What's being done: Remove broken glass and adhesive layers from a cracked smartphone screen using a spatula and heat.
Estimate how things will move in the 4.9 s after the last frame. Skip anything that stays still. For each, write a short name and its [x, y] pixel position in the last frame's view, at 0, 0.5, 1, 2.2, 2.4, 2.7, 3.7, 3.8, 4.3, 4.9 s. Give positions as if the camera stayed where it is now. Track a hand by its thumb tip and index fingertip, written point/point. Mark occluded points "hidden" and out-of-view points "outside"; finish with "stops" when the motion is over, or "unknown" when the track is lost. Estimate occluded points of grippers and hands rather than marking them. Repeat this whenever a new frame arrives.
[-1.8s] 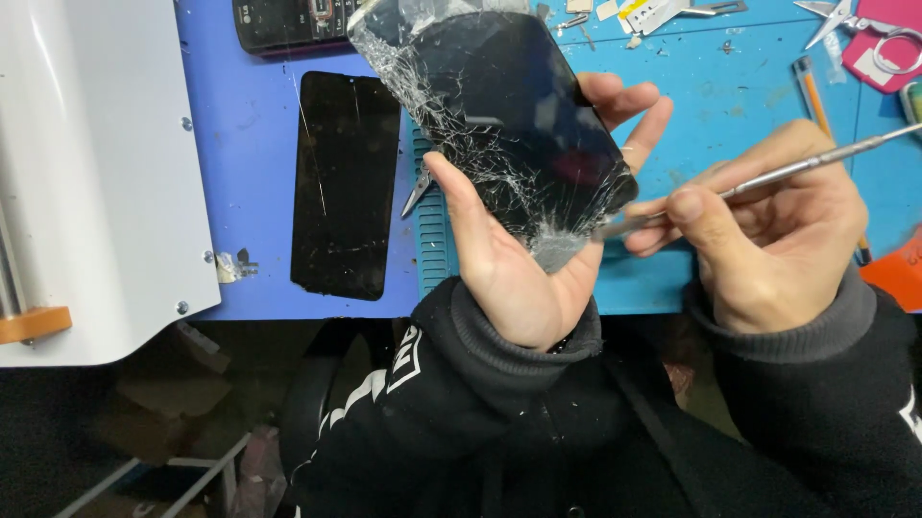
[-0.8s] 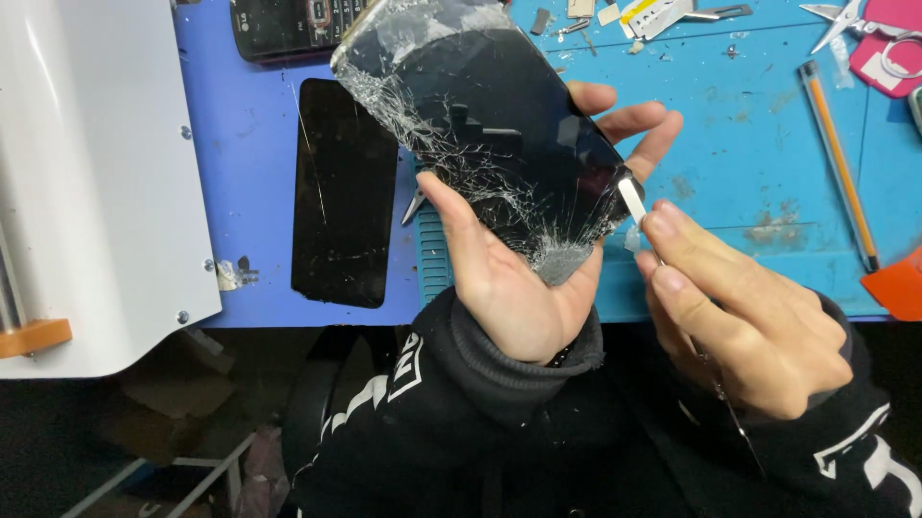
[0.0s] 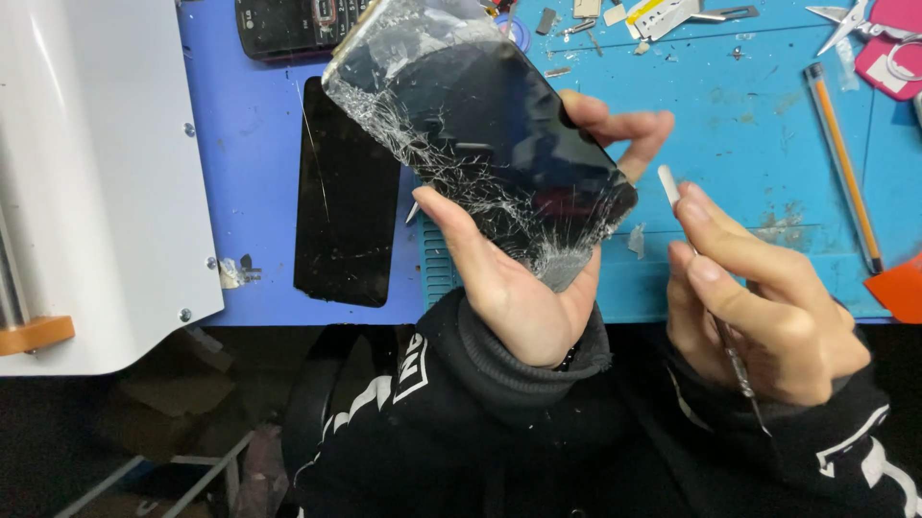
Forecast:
smartphone with shattered screen: [483, 132] [494, 131] [489, 126] [513, 134] [517, 132] [519, 133] [640, 198] [637, 195] [645, 195] [654, 204]
thin metal spatula: [713, 305] [743, 308] [691, 361] [819, 229] [807, 232] [807, 238] [880, 80] [868, 80] [853, 96] [847, 97]
left hand: [414, 197]/[577, 155] [425, 180]/[555, 121] [418, 171]/[559, 98] [426, 171]/[560, 109] [433, 172]/[572, 119] [440, 171]/[588, 133] [570, 160]/[698, 165] [572, 158]/[698, 165] [571, 159]/[695, 175] [585, 165]/[706, 180]
right hand: [664, 255]/[702, 262] [665, 252]/[727, 258] [615, 301]/[647, 297] [761, 208]/[806, 212] [748, 211]/[767, 216] [749, 208]/[781, 208] [845, 104]/[832, 100] [836, 102]/[820, 107] [832, 115]/[824, 115] [850, 120]/[807, 145]

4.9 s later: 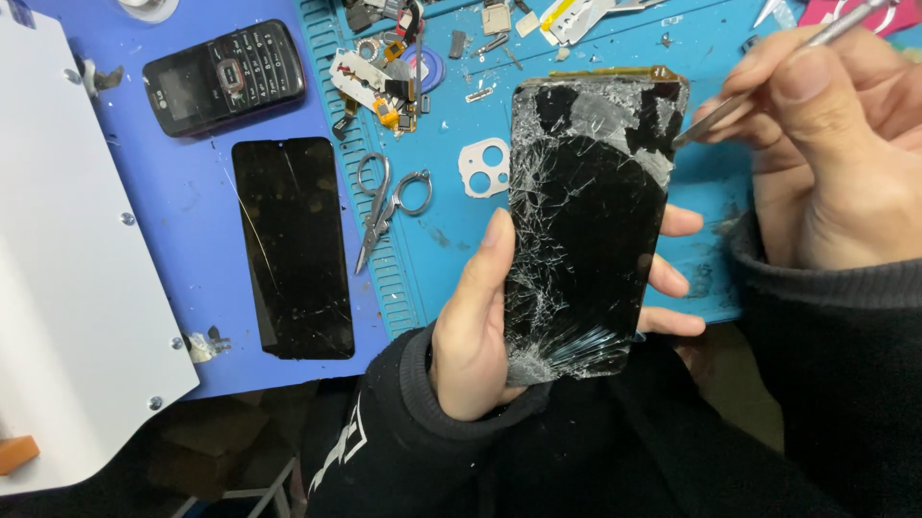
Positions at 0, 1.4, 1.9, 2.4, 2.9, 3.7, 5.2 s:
smartphone with shattered screen: [589, 227] [593, 229] [586, 227] [583, 225] [594, 217] [581, 237] [569, 242]
thin metal spatula: [801, 52] [787, 43] [778, 41] [773, 43] [786, 30] [768, 36] [799, 27]
left hand: [500, 204]/[648, 183] [507, 194]/[648, 200] [500, 190]/[644, 201] [495, 182]/[634, 202] [512, 187]/[654, 166] [491, 178]/[630, 217] [482, 185]/[611, 213]
right hand: [807, 81]/[764, 111] [769, 75]/[808, 3] [756, 74]/[775, 45] [747, 73]/[765, 28] [764, 69]/[797, 6] [733, 81]/[766, 36] [730, 71]/[752, 43]

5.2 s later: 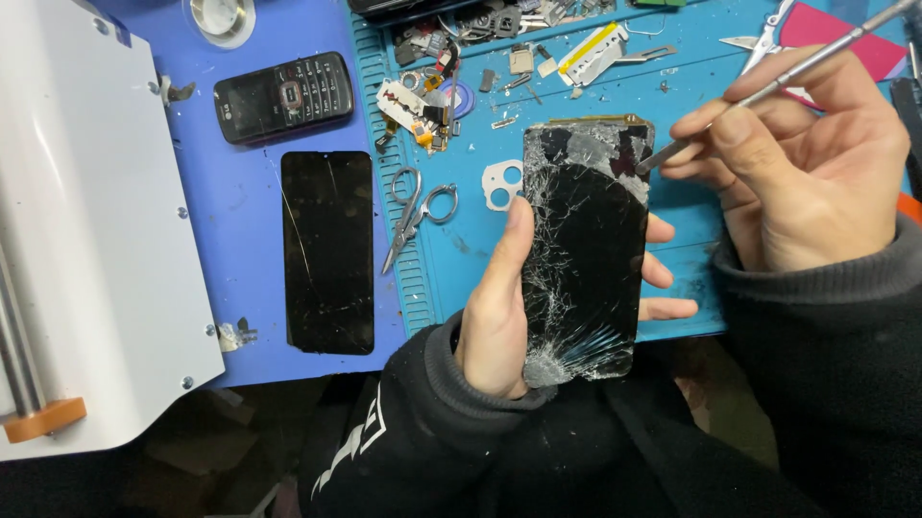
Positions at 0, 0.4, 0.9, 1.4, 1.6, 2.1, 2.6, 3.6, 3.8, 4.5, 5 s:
smartphone with shattered screen: [583, 252] [585, 250] [579, 250] [579, 250] [585, 249] [595, 253] [594, 258] [617, 358] [613, 360] [604, 360] [598, 367]
thin metal spatula: [785, 78] [779, 79] [773, 84] [771, 83] [767, 82] [784, 90] [774, 117] [793, 186] [746, 212] [706, 227] [702, 233]
left hand: [506, 197]/[622, 227] [505, 196]/[626, 225] [498, 194]/[619, 224] [500, 194]/[620, 222] [503, 193]/[624, 226] [523, 198]/[641, 234] [526, 200]/[638, 235] [558, 282]/[692, 313] [547, 299]/[659, 337] [536, 294]/[644, 332] [548, 305]/[630, 339]
right hand: [727, 111]/[746, 89] [725, 117]/[738, 88] [717, 122]/[731, 98] [716, 123]/[733, 103] [723, 117]/[737, 96] [730, 117]/[758, 103] [699, 133]/[731, 130] [716, 202]/[718, 207] [669, 219]/[698, 212] [641, 236]/[664, 233] [650, 242]/[658, 231]

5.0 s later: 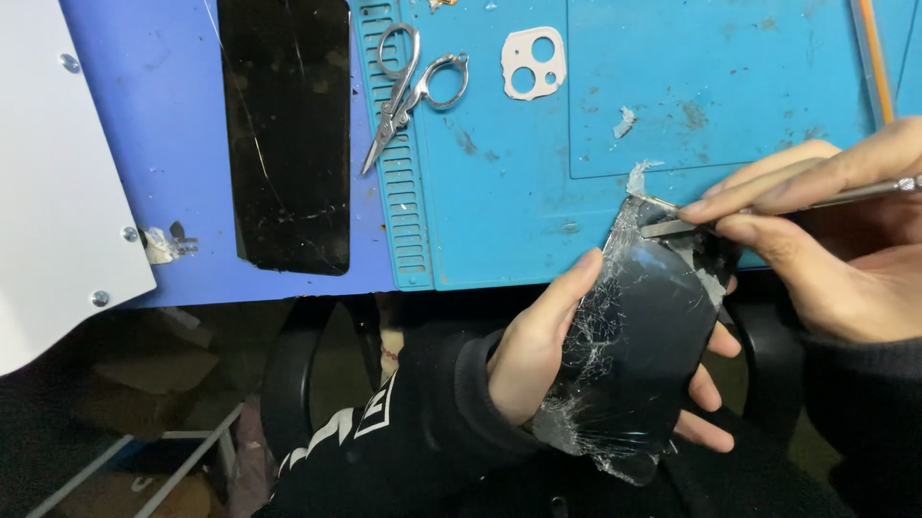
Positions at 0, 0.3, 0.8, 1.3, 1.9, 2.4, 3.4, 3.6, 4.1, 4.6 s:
thin metal spatula: [821, 199] [805, 226] [819, 216] [821, 215] [827, 225] [832, 221] [824, 237] [830, 263] [822, 264] [832, 266]
left hand: [586, 261]/[688, 317] [585, 259]/[682, 315] [583, 260]/[681, 319] [585, 264]/[684, 318] [584, 264]/[681, 315] [589, 259]/[691, 318] [594, 263]/[689, 318] [590, 278]/[670, 348] [605, 270]/[682, 345] [602, 269]/[677, 334]
right hand: [739, 201]/[761, 190] [711, 210]/[740, 201] [725, 208]/[752, 192] [731, 209]/[730, 202] [729, 210]/[770, 199] [729, 208]/[731, 208] [726, 228]/[716, 241] [729, 249]/[720, 256] [724, 241]/[732, 249] [729, 243]/[732, 251]

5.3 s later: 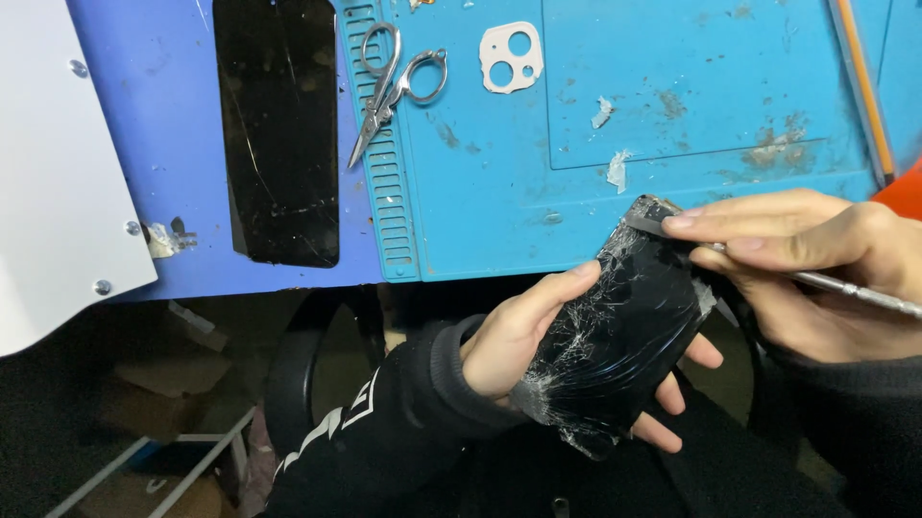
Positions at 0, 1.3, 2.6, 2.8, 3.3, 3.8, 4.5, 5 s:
thin metal spatula: [801, 276] [795, 325] [813, 336] [797, 340] [805, 336] [805, 334] [774, 328] [795, 320]
left hand: [590, 265]/[664, 330] [594, 266]/[669, 318] [592, 276]/[666, 315] [591, 278]/[664, 314] [590, 274]/[665, 311] stops
right hand: [724, 248]/[700, 249] [740, 272]/[709, 246] [740, 299]/[719, 273] [711, 300]/[722, 280] [733, 301]/[721, 278] [737, 284]/[713, 256] [713, 303]/[704, 262] [740, 277]/[704, 255]

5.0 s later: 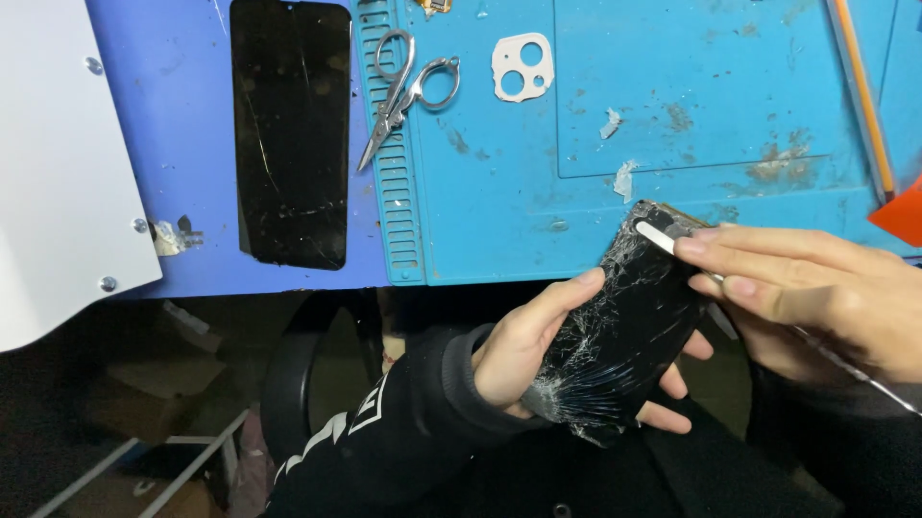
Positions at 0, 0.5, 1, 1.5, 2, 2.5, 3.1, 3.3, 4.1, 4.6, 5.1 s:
thin metal spatula: [789, 325] [780, 314] [785, 308] [798, 305] [793, 298] [788, 294] [802, 294] [785, 293] [786, 296] [779, 302] [774, 306]
right hand: [735, 283]/[700, 262] [734, 265]/[703, 244] [745, 269]/[706, 248] [740, 264]/[702, 246] [723, 266]/[685, 250] [743, 269]/[713, 264] [744, 267]/[696, 248] [738, 258]/[693, 243] [740, 267]/[696, 248] [724, 261]/[685, 241] [726, 281]/[686, 266]

